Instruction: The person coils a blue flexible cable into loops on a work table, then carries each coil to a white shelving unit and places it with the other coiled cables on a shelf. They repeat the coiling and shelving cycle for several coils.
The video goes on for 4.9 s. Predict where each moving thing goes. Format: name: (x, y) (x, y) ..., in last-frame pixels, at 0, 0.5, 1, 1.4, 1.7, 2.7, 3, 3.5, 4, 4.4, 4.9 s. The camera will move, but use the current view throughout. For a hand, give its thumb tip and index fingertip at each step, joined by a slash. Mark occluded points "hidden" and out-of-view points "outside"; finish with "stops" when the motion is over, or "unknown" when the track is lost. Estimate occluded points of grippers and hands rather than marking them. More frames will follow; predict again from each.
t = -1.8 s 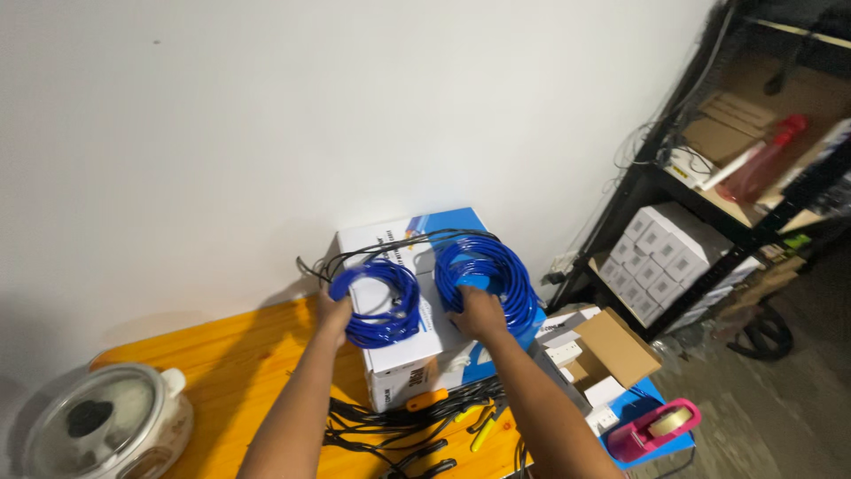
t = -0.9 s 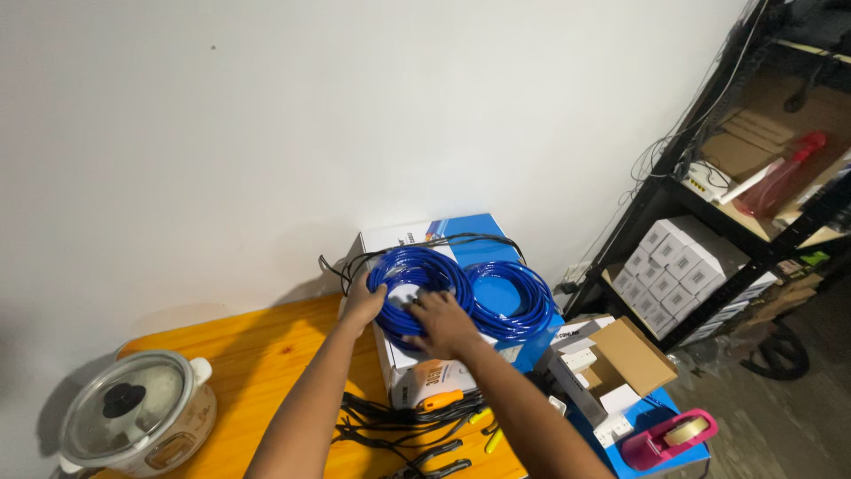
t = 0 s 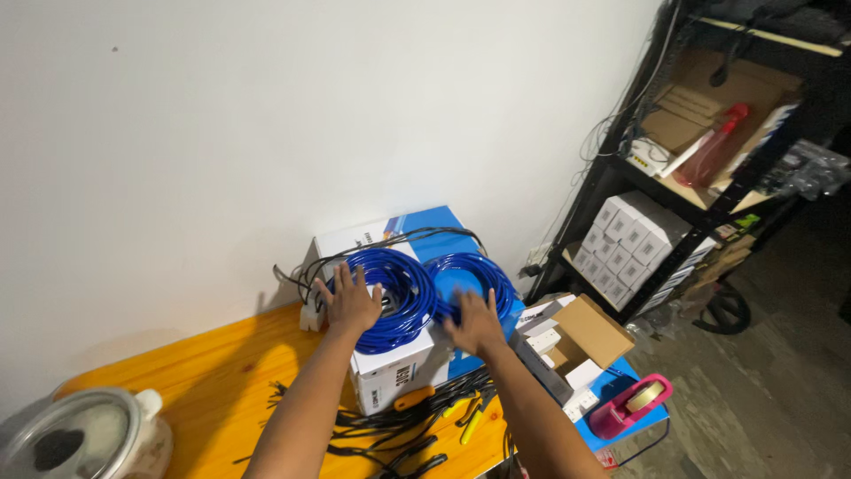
large blue cable coil: (382, 295) (375, 292) (375, 292) (375, 292) (375, 292) (381, 295) (382, 297) (385, 297) (382, 296) (384, 295) (436, 243)
blue cable coil: (469, 289) (488, 269) (504, 245) (489, 267) (494, 253) (478, 285) (480, 289) (476, 287) (477, 285) (477, 295) (477, 295)
left hand: (378, 286)/(357, 265) (434, 251)/(419, 234) (464, 241)/(461, 242) (460, 247)/(456, 243) (467, 259)/(430, 240) (371, 275)/(345, 251) (352, 296)/(326, 279) (349, 298)/(330, 276) (350, 299)/(331, 278) (352, 275)/(341, 265) (395, 237)/(388, 229)
right hand: (444, 318)/(456, 283) (491, 272)/(500, 267) (573, 236)/(535, 230) (508, 257)/(521, 254) (520, 252)/(524, 256) (500, 274)/(520, 290) (504, 280)/(517, 290) (478, 269)/(495, 252) (445, 285)/(444, 283) (440, 283)/(433, 280) (470, 238)/(478, 229)

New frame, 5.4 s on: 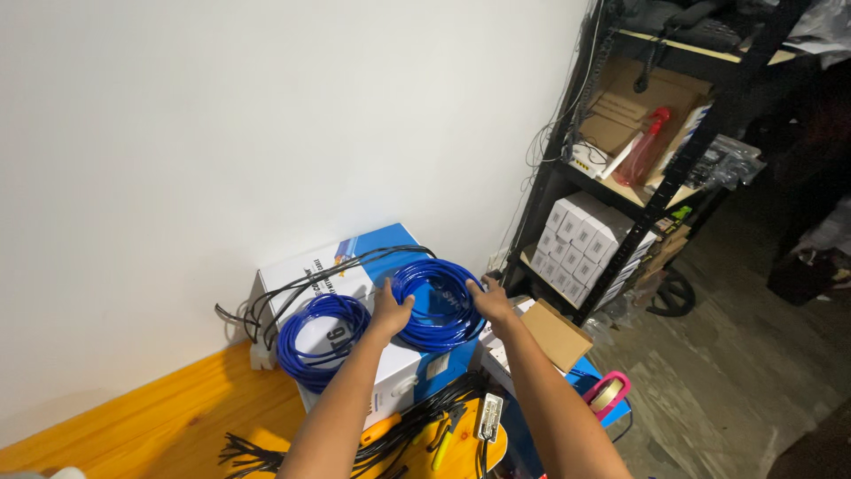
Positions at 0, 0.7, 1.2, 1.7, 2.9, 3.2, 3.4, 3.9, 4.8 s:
small blue cable coil: (323, 341) (323, 341) (323, 341) (342, 328) (512, 269) (531, 275) (532, 283) (531, 268) (520, 291)
left hand: (416, 293)/(385, 273) (407, 311)/(403, 289) (327, 306)/(300, 287) (324, 308)/(314, 298) (474, 266)/(449, 241) (492, 259)/(483, 259) (495, 259)/(482, 266) (500, 246)/(491, 247) (497, 250)/(473, 232)
right hand: (467, 279)/(483, 275) (446, 304)/(458, 274) (446, 289)/(457, 270) (362, 296)/(383, 275) (529, 265)/(532, 266) (547, 269)/(550, 265) (550, 279)/(552, 278) (529, 308)/(547, 287) (567, 283)/(544, 271)

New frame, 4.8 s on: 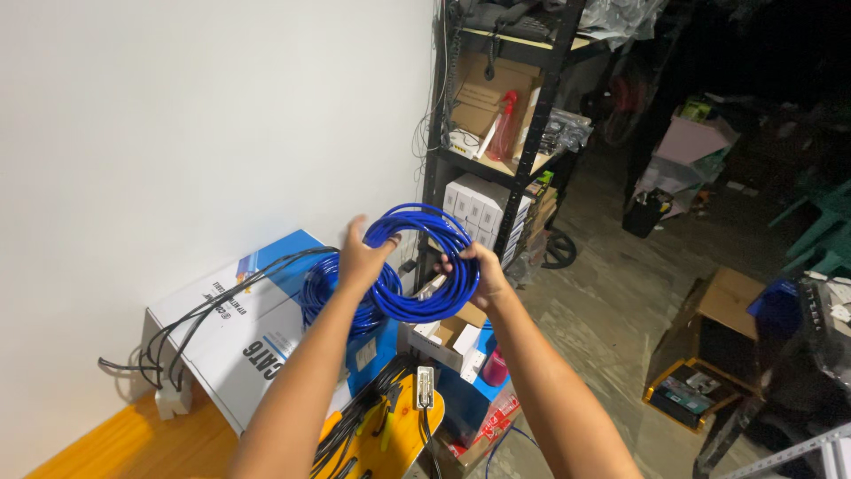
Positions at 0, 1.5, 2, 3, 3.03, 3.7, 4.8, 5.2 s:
small blue cable coil: (420, 263) (516, 333) (641, 462) outside outside hidden hidden hidden
left hand: (398, 235)/(373, 224) (517, 308)/(509, 291) (656, 412)/(675, 405) outside outside unknown
right hand: (463, 251)/(442, 245) (547, 304)/(555, 297) (684, 435)/(693, 423) outside outside unknown

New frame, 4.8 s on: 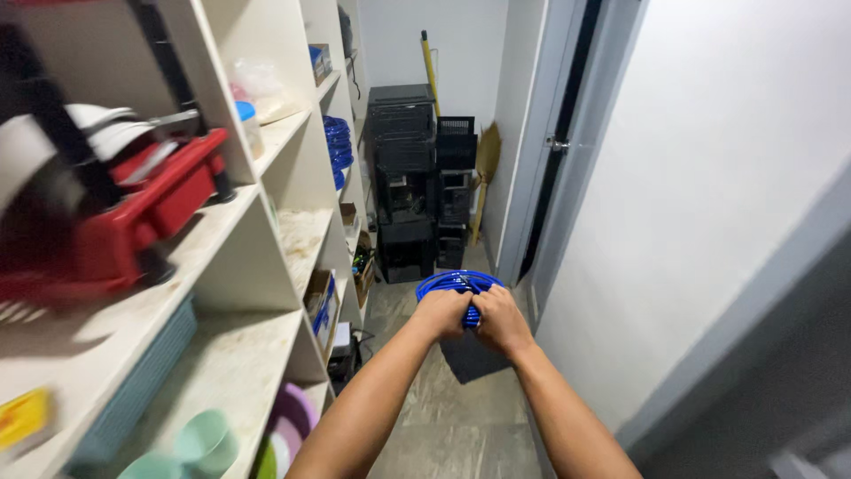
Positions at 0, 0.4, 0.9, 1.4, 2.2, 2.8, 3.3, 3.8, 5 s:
small blue cable coil: (460, 297) (457, 233) (428, 194) (396, 168) (325, 142) (318, 152) stops
left hand: (462, 321)/(465, 305) (461, 257)/(465, 247) (428, 212)/(430, 212) (397, 194)/(397, 184) (340, 160)/(324, 157) (316, 157)/(297, 157) (298, 173)/(276, 169) (303, 173)/(281, 171) (306, 170)/(282, 165)
right hand: (478, 314)/(474, 306) (480, 263)/(472, 235) (448, 227)/(441, 208) (415, 195)/(405, 178) (340, 159)/(329, 148) (309, 163)/(305, 162) (302, 169)/(301, 173) (298, 173)/(283, 157) (297, 166)/(285, 153)

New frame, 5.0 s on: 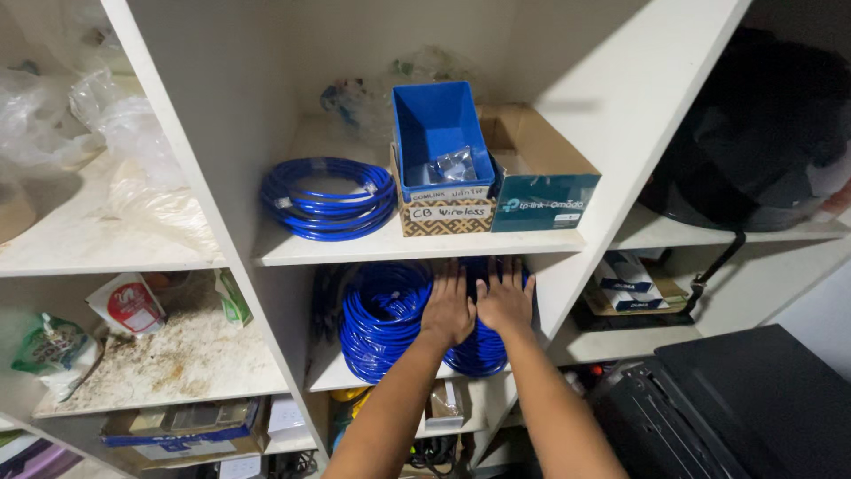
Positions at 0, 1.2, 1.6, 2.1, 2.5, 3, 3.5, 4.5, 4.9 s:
blue cable coil: (387, 299) (387, 299) (387, 299) (388, 297) (380, 293) (362, 295) (440, 282) (482, 287) (480, 287)
left hand: (474, 298)/(460, 263) (426, 368)/(415, 308) (428, 326)/(409, 302) (385, 309)/(347, 301) (385, 284)/(355, 281) (345, 269)/(351, 279) (417, 255)/(423, 258) (473, 283)/(454, 290) (468, 274)/(454, 279)
right hand: (478, 282)/(494, 254) (463, 280)/(479, 256) (467, 279)/(481, 255) (424, 296)/(424, 283) (401, 335)/(397, 306) (390, 329)/(378, 297) (459, 294)/(448, 286) (483, 273)/(507, 249) (483, 270)/(505, 253)

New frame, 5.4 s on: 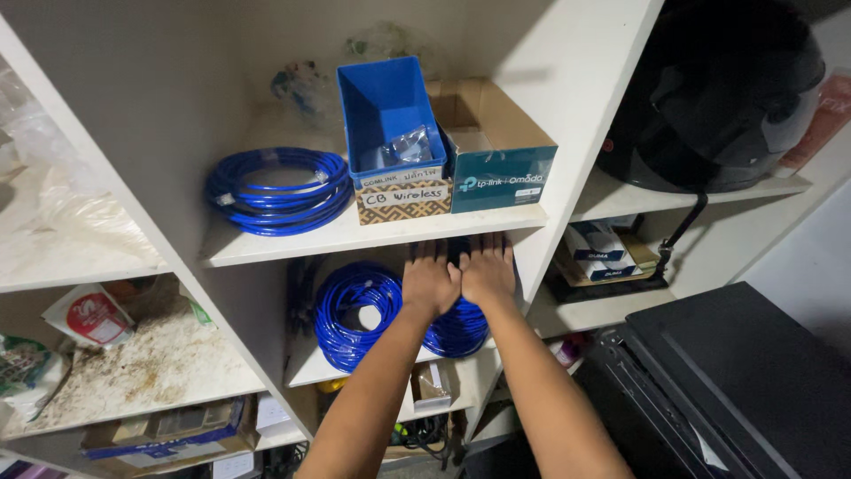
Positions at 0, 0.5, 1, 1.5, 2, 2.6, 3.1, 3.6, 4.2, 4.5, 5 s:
blue cable coil: (362, 307) (362, 307) (365, 306) (368, 307) (350, 279) (350, 292) (360, 307) (381, 278) (461, 252) (459, 253) (458, 260)
left hand: (454, 266)/(442, 245) (447, 264)/(439, 253) (401, 344)/(374, 307) (392, 359)/(383, 323) (368, 305)/(360, 290) (344, 304)/(300, 288) (337, 285)/(334, 292) (352, 246)/(350, 257) (437, 222)/(422, 241) (440, 227)/(433, 244) (440, 247)/(437, 255)
right hand: (455, 263)/(472, 241) (458, 259)/(469, 245) (433, 246)/(457, 218) (437, 251)/(456, 228) (404, 258)/(413, 250) (386, 265)/(389, 273) (386, 283)/(391, 284) (412, 243)/(427, 236) (487, 234)/(507, 211) (466, 228)/(475, 213) (453, 234)/(468, 208)

